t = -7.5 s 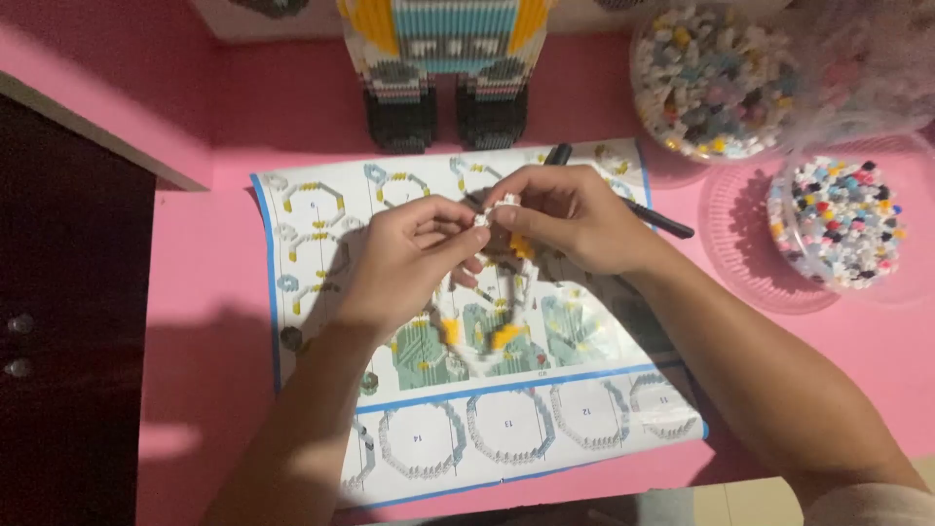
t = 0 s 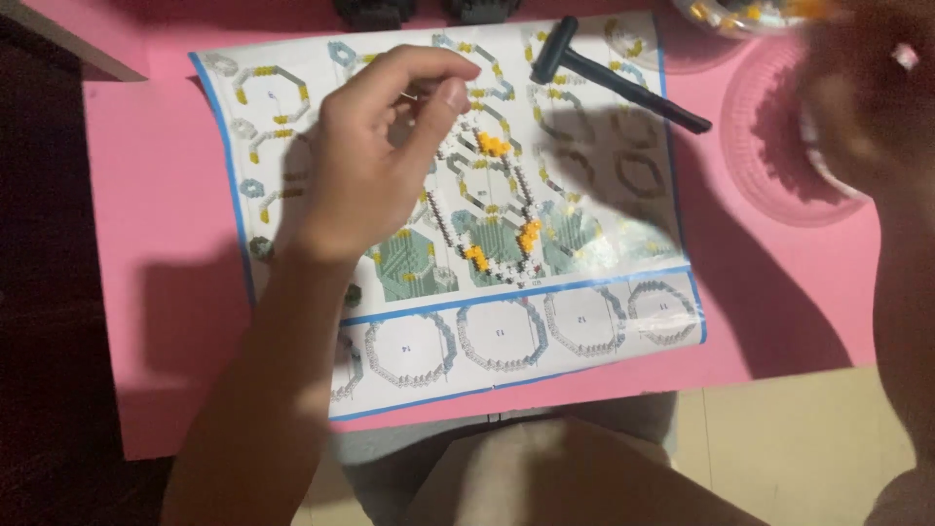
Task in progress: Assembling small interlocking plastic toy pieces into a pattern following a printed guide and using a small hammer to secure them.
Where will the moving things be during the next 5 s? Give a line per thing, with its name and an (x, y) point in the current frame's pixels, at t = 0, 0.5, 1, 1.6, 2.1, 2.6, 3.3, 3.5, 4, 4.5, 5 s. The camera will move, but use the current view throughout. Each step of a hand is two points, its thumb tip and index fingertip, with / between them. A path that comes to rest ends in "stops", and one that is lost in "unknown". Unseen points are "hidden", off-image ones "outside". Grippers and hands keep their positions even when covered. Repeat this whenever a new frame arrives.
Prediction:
white and yellow brick ring: (482, 202) (482, 202) (482, 202) (509, 215) (529, 190) (527, 182) (528, 193) stops
small yellow brick: hidden (525, 133) (472, 95) (420, 57) (469, 107) (488, 137) (491, 139) (493, 139) stops
left hand: (455, 91)/(472, 74) (496, 128)/(532, 110) (431, 76)/(451, 65) (416, 70)/(426, 36) (472, 125)/(471, 111) (487, 151)/(488, 137) (491, 152)/(492, 144) (493, 154)/(493, 144) (495, 156)/(495, 146) stops
right hand: (835, 40)/(847, 44) (558, 124)/(541, 112) (483, 120)/(465, 70) (483, 166)/(483, 122) (509, 132)/(498, 114) (514, 134)/(510, 100) (509, 145)/(513, 112) stops

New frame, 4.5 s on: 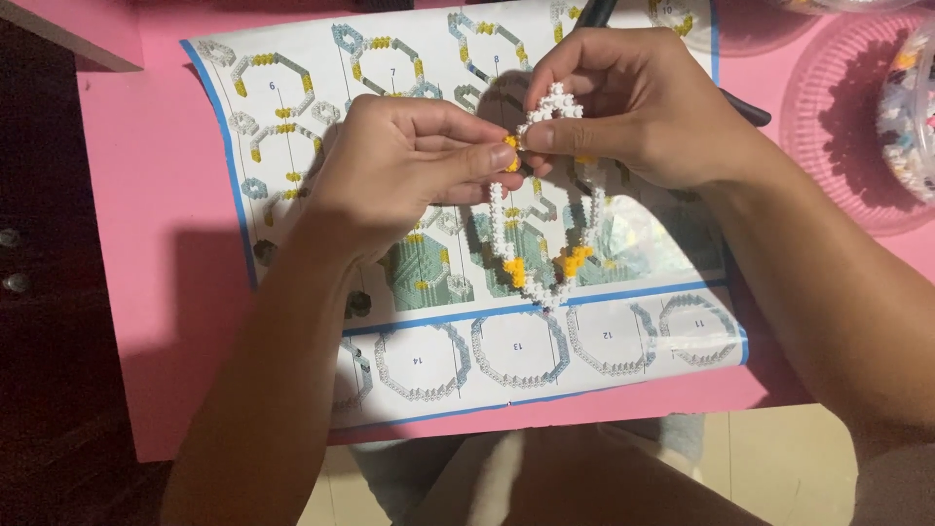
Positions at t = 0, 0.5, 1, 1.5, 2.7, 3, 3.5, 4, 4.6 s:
white and yellow brick ring: (548, 200) (547, 201) (547, 200) (546, 202) (526, 229) stops
left hand: (511, 159)/(512, 145) (513, 160)/(513, 145) (517, 161)/(513, 149) (518, 156)/(514, 150) (489, 164)/(479, 182) (479, 157)/(467, 179) (445, 159)/(431, 178) (493, 149)/(483, 144) (448, 128)/(496, 116)
right hand: (530, 146)/(533, 113) (529, 147)/(534, 113) (526, 149)/(533, 114) (524, 147)/(532, 109) outside (925, 100)/(933, 68) (932, 106)/(913, 99) (884, 134)/(863, 85) (483, 98)/(474, 97)

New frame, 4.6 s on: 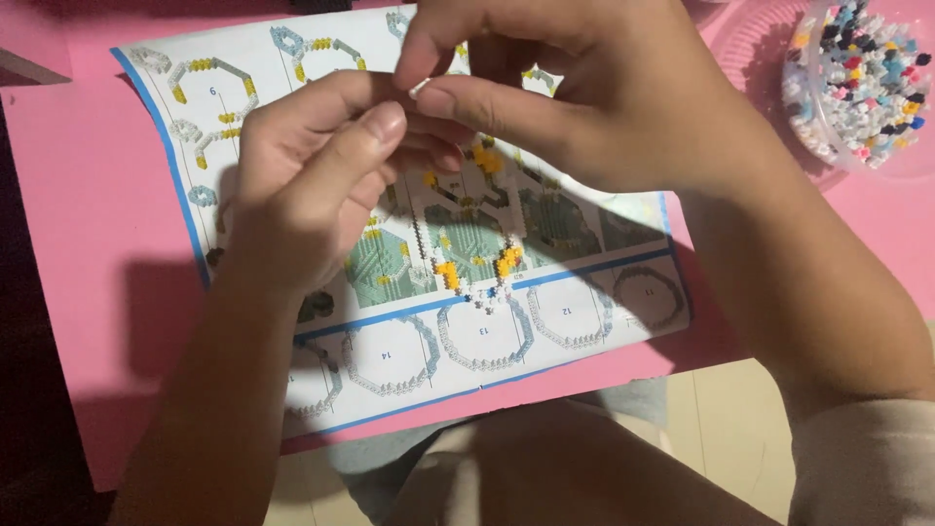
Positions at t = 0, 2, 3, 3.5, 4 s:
left hand: (392, 122)/(439, 110) (402, 119)/(405, 141) (398, 115)/(403, 135) (400, 120)/(403, 137) (439, 160)/(468, 157)
right hand: (421, 90)/(414, 91) outside (808, 50)/(817, 46) (820, 47)/(814, 49) (838, 79)/(853, 71)

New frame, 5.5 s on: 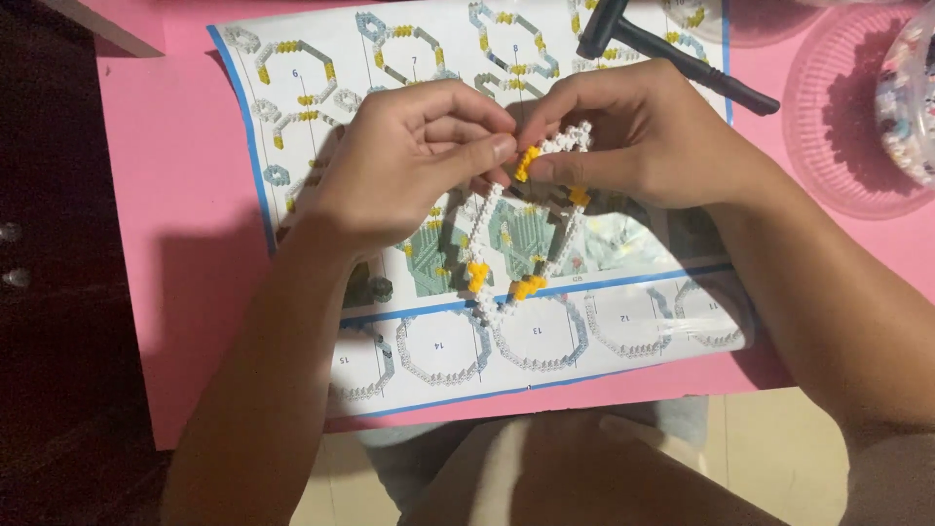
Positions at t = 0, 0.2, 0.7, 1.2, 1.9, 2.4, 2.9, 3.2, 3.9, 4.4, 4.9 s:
white and yellow brick ring: (526, 224) (524, 211) (541, 187) (533, 191) (534, 195) (537, 208) (537, 210) (536, 211) (536, 214) stops
small yellow brick: hidden hidden hidden (515, 131) (513, 136) (519, 156) (522, 159) hidden hidden hidden hidden
left hand: (512, 150)/(516, 134) (506, 137)/(508, 120) (510, 130)/(516, 122) (509, 142)/(518, 116) (506, 139)/(514, 124) (515, 156)/(516, 141) (518, 157)/(519, 150) stops
right hand: (530, 175)/(517, 151) (533, 158)/(530, 137) (549, 135)/(542, 111) (540, 139)/(529, 111) (534, 145)/(531, 125) (531, 157)/(527, 129) (529, 155)/(526, 135) (528, 160)/(523, 135) (532, 164)/(522, 137) (533, 169)/(530, 138) (530, 169)/(531, 144)

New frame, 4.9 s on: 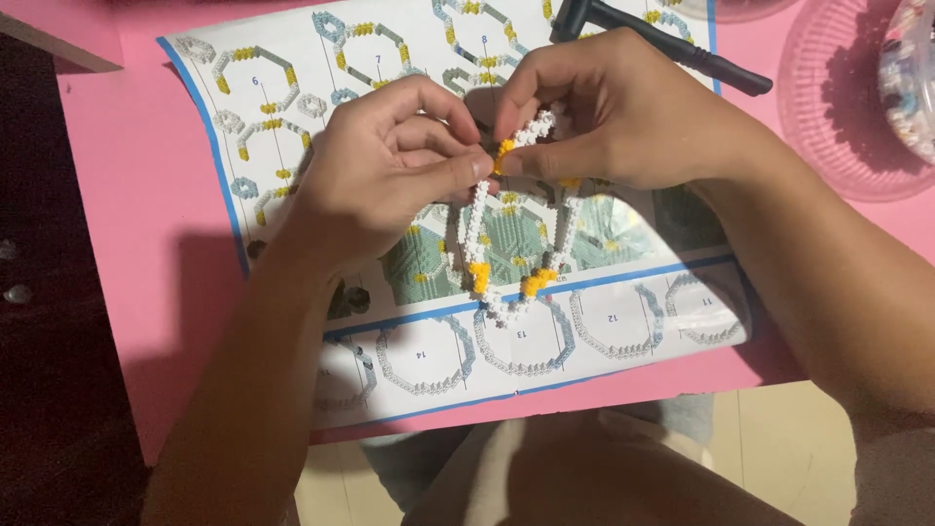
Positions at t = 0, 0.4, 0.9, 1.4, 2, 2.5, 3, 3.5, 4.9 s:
white and yellow brick ring: (520, 218) (521, 215) (524, 213) (523, 214) (525, 215) (525, 217) (526, 219) (520, 204) (494, 201)
left hand: (488, 164)/(473, 147) (489, 162)/(470, 146) (490, 165)/(469, 143) (492, 165)/(466, 148) (493, 164)/(468, 148) (491, 168)/(471, 150) (490, 167)/(469, 143) (478, 148)/(496, 155) (495, 173)/(501, 132)
right hand: (503, 168)/(503, 141) (502, 167)/(504, 142) (511, 168)/(503, 140) (510, 166)/(504, 141) (511, 167)/(505, 142) (505, 171)/(502, 144) (499, 171)/(501, 145) (514, 157)/(515, 128) (527, 164)/(542, 134)

